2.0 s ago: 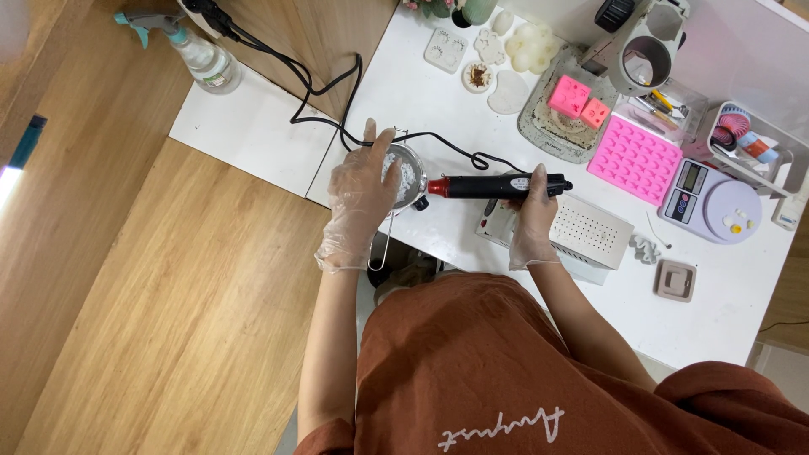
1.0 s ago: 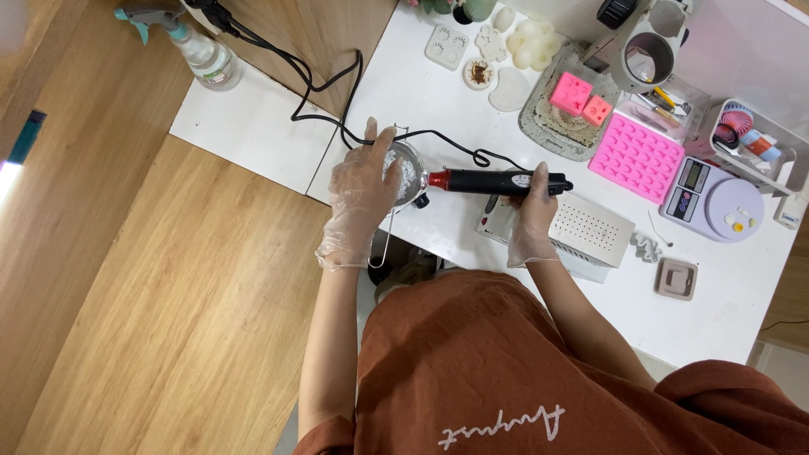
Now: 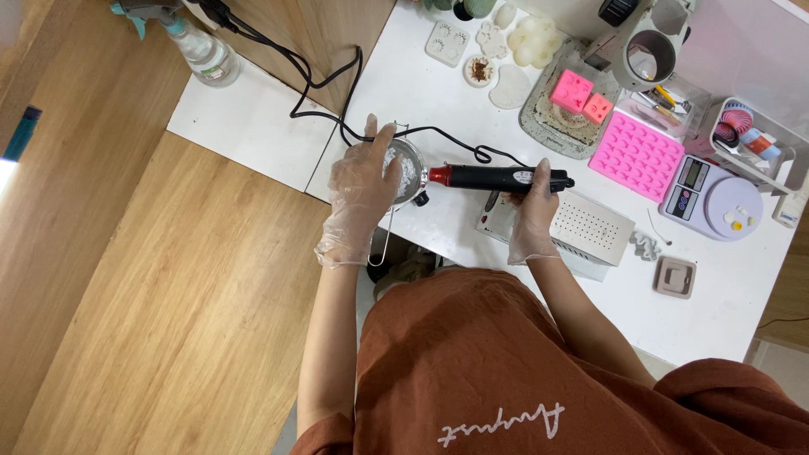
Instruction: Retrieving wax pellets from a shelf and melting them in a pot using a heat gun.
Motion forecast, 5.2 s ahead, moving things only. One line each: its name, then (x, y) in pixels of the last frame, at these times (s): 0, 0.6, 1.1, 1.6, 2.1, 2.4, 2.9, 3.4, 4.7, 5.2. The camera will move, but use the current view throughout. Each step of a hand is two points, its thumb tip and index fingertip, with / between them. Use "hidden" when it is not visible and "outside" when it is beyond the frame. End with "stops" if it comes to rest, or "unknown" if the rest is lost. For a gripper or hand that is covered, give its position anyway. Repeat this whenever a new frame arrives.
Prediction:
black heat gun with red nozzle: (498, 178) (496, 183) (495, 189) (497, 179) (498, 177) (496, 179) (494, 188) (490, 202) (486, 230) (485, 228)
left hand: (396, 160)/(387, 127) (396, 161)/(388, 128) (395, 161)/(387, 129) (396, 162)/(388, 130) (396, 162)/(388, 129) (395, 160)/(387, 128) (395, 163)/(386, 131) (393, 170)/(386, 139) (390, 178)/(391, 147) (388, 180)/(388, 147)
right hand: (545, 160)/(522, 177) (543, 164)/(516, 179) (541, 169)/(517, 185) (545, 163)/(520, 179) (545, 162)/(519, 177) (543, 161)/(514, 176) (541, 169)/(516, 183) (536, 187)/(515, 201) (535, 234)/(513, 240) (534, 233)/(511, 239)

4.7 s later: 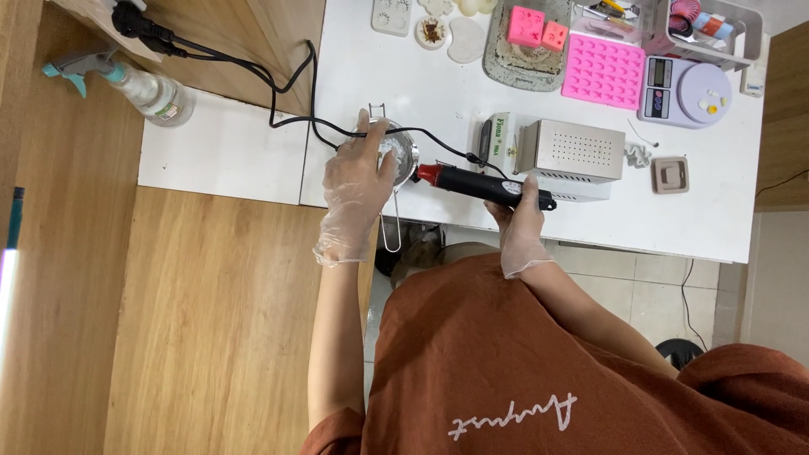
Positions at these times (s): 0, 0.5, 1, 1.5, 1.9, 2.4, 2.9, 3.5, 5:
black heat gun with red nozzle: (484, 187) (484, 185) (480, 188) (478, 194) (481, 183) (485, 135) (466, 103) (458, 91) (439, 54)
left hand: (388, 154)/(382, 123) (385, 157)/(378, 125) (385, 157)/(377, 125) (385, 157)/(377, 125) (385, 154)/(377, 122) (369, 143)/(358, 110) (367, 130)/(349, 95) (367, 127)/(344, 94) (363, 128)/(334, 92)
right hand: (532, 177)/(511, 191) (532, 176)/(510, 190) (529, 176)/(507, 191) (530, 180)/(507, 194) (532, 170)/(510, 184) (522, 114)/(511, 122) (498, 58)/(489, 84) (485, 41)/(482, 69) outside/(443, 18)

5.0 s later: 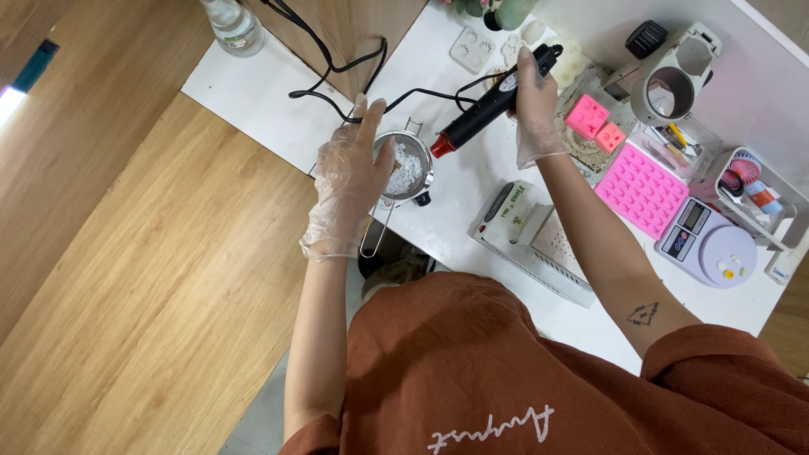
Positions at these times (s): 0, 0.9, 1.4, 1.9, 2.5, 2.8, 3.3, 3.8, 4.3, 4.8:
black heat gun with red nozzle: (494, 102) (494, 98) (494, 96) (495, 99) (495, 96) (494, 97) (485, 87) (480, 77) (476, 69) (471, 76)
left hand: (389, 143)/(375, 100) (385, 148)/(373, 104) (387, 147)/(374, 104) (388, 148)/(375, 104) (387, 145)/(375, 103) (387, 146)/(374, 102) (380, 145)/(367, 101) stops
right hand: (525, 48)/(511, 71) (521, 45)/(516, 53) (522, 45)/(518, 51) (524, 47)/(524, 51) (524, 47)/(514, 55) (523, 45)/(520, 50) (516, 33)/(509, 37) (495, 28)/(493, 28) (489, 22)/(490, 24) (483, 26)/(485, 28)

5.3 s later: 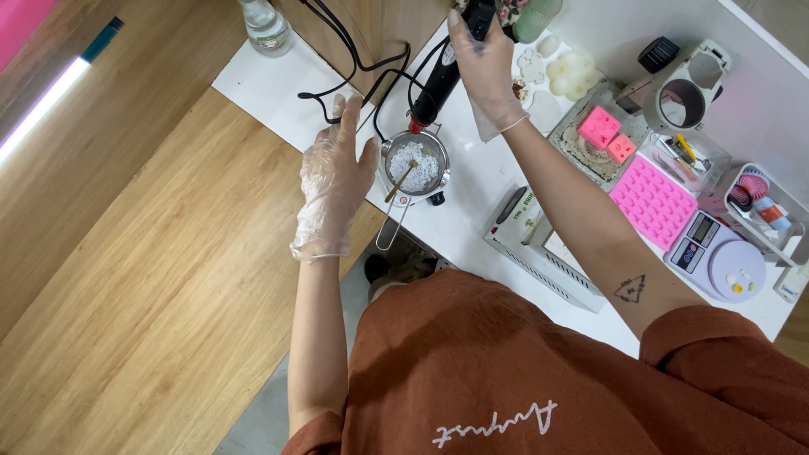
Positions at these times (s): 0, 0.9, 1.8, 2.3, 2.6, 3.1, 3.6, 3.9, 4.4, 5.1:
black heat gun with red nozzle: (447, 68) (430, 63) (406, 68) (414, 63) (418, 73) (405, 191) (397, 202) (406, 194) (412, 189) (414, 190)
left hand: (372, 144)/(355, 96) (349, 148)/(330, 101) (330, 145)/(310, 101) (326, 142)/(310, 97) (326, 144)/(310, 99) (326, 172)/(335, 165) (357, 222)/(360, 222) (367, 220)/(369, 223) (372, 217)/(373, 222) (380, 219)/(374, 223)
right hand: (453, 17)/(458, 28) (423, 25)/(434, 27) (386, 35)/(412, 18) (394, 32)/(433, 10) (401, 40)/(427, 36) (391, 217)/(393, 191) (385, 234)/(370, 216) (394, 228)/(381, 205) (394, 230)/(384, 197) (394, 235)/(386, 196)

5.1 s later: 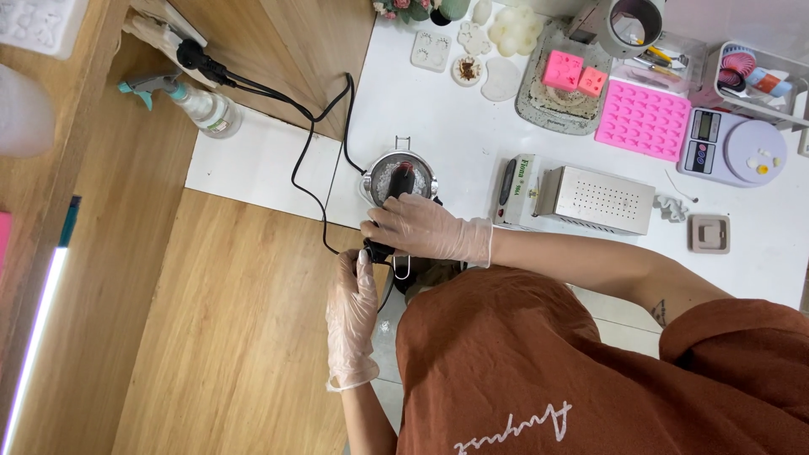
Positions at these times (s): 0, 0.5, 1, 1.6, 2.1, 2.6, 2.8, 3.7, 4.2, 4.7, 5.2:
black heat gun with red nozzle: (391, 210) (388, 209) (398, 211) (386, 209) (398, 209) (396, 213) (402, 211) (402, 214) (429, 194) (447, 168) (441, 158)
left hand: (364, 254)/(364, 255) (363, 255)/(363, 257) (371, 256)/(369, 258) (364, 254)/(364, 255) (374, 249)/(371, 254) (371, 251)/(372, 258) (372, 250)/(372, 259) (371, 252)/(373, 262) (362, 248)/(372, 262) (362, 242)/(376, 255) (353, 236)/(367, 238)
right hand: (388, 256)/(365, 227) (390, 256)/(364, 226) (395, 252)/(376, 229) (390, 252)/(366, 226) (406, 249)/(378, 226) (411, 248)/(384, 236) (414, 244)/(390, 231) (418, 242)/(395, 234) (427, 225)/(437, 195) (462, 165)/(467, 153) (455, 146)/(457, 138)

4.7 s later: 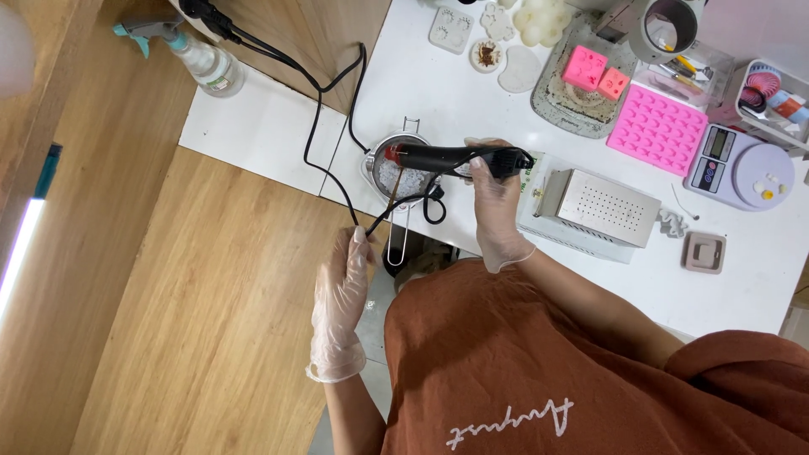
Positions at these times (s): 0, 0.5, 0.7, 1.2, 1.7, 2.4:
black heat gun with red nozzle: (455, 159) (450, 148) (452, 148) (461, 142) (447, 167) (312, 192)
left hand: (360, 233)/(373, 245) (352, 225)/(366, 227) (353, 222)/(367, 226) (428, 208)/(379, 160) (431, 168)/(419, 129) (299, 180)/(301, 172)
right hand: (471, 159)/(478, 146) (466, 137)/(469, 129) (468, 134)/(470, 128) (483, 122)/(477, 129) (497, 164)/(476, 139) (408, 254)/(392, 233)

